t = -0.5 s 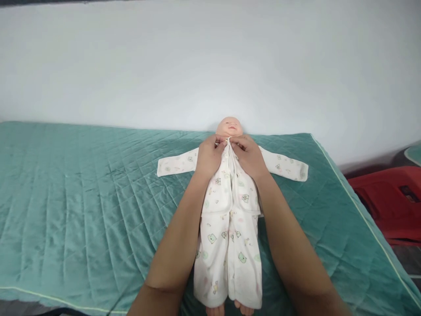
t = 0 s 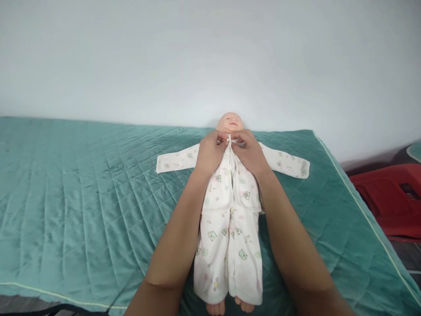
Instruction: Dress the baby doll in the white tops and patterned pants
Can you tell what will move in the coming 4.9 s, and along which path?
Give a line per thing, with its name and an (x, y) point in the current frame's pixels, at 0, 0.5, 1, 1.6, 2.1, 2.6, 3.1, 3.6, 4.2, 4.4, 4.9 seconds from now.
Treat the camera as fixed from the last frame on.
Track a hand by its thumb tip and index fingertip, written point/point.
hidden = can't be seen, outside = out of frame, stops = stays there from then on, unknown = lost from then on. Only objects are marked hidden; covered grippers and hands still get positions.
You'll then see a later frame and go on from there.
right hand: (234, 145)/(229, 140) (234, 145)/(229, 142) (234, 145)/(230, 141) (234, 146)/(230, 141) (235, 146)/(231, 141) (234, 145)/(231, 141) (235, 141)/(232, 141) (232, 144)/(228, 141) (236, 143)/(230, 141) (237, 143)/(232, 142) (242, 143)/(233, 146)

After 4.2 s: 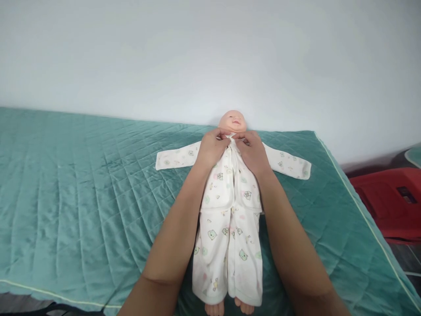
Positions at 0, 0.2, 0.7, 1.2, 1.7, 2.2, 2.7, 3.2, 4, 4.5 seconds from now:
left hand: (228, 141)/(232, 136) (228, 141)/(233, 136) (227, 141)/(235, 139) (225, 138)/(232, 138) (229, 135)/(234, 135) (227, 144)/(234, 141) (224, 137)/(229, 136) (230, 154)/(231, 155) (233, 151)/(233, 153) (233, 152)/(230, 152)
right hand: (238, 141)/(232, 140) (240, 141)/(235, 141) (245, 142)/(235, 145) (241, 142)/(231, 140) (241, 142)/(235, 140) (245, 143)/(233, 144) (237, 150)/(232, 143) (234, 162)/(238, 159) (240, 154)/(237, 152) (232, 162)/(234, 152)

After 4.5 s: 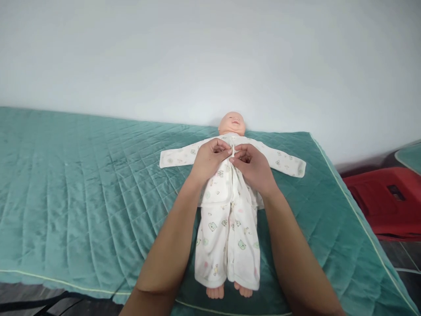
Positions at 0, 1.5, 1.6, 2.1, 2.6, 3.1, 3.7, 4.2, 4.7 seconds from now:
left hand: (233, 150)/(230, 151) (231, 161)/(230, 166) (231, 167)/(230, 170) (233, 174)/(231, 176) (237, 171)/(233, 171) (236, 169)/(233, 170) (236, 171)/(234, 169) (235, 173)/(235, 173) (230, 177)/(232, 169)
right hand: (232, 160)/(234, 151) (235, 174)/(243, 184) (236, 173)/(244, 186) (239, 174)/(241, 178) (238, 167)/(241, 178) (236, 165)/(239, 176) (241, 163)/(240, 170) (239, 164)/(237, 171) (238, 165)/(238, 172)

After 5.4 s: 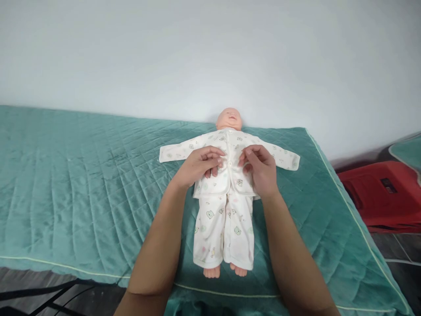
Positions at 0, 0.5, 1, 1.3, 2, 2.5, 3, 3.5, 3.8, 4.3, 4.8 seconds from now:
patterned baby pants: (224, 229) (224, 229) (224, 229) (224, 229) (225, 233) (228, 244) (226, 236) (228, 246) (228, 232) (228, 237) (228, 240)
left hand: (224, 160)/(225, 155) (198, 149)/(202, 141) (170, 162)/(164, 148) (164, 161)/(164, 150) (196, 263)/(201, 247) (201, 270)/(202, 264) (198, 269)/(198, 263) (205, 281)/(208, 272) (227, 268)/(236, 259) (226, 274)/(233, 270) (211, 283)/(217, 272)
right hand: (245, 151)/(243, 154) (249, 152)/(250, 140) (285, 170)/(292, 158) (280, 182)/(288, 170) (251, 272)/(250, 257) (262, 289)/(258, 283) (221, 278)/(215, 271) (243, 290)/(236, 278) (253, 279)/(252, 258) (258, 275)/(255, 275) (260, 281)/(262, 273)

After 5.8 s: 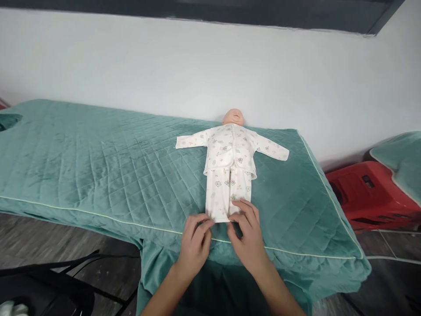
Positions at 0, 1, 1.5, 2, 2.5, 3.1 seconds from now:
left hand: (206, 226)/(215, 222) (228, 218)/(234, 210) (227, 220)/(231, 219) (230, 224)/(233, 223) (222, 223)/(225, 217) (188, 220)/(183, 207)
right hand: (234, 221)/(229, 222) (248, 225)/(248, 218) (248, 224)/(246, 221) (250, 227)/(248, 225) (249, 225)/(246, 223) (260, 236)/(260, 230)

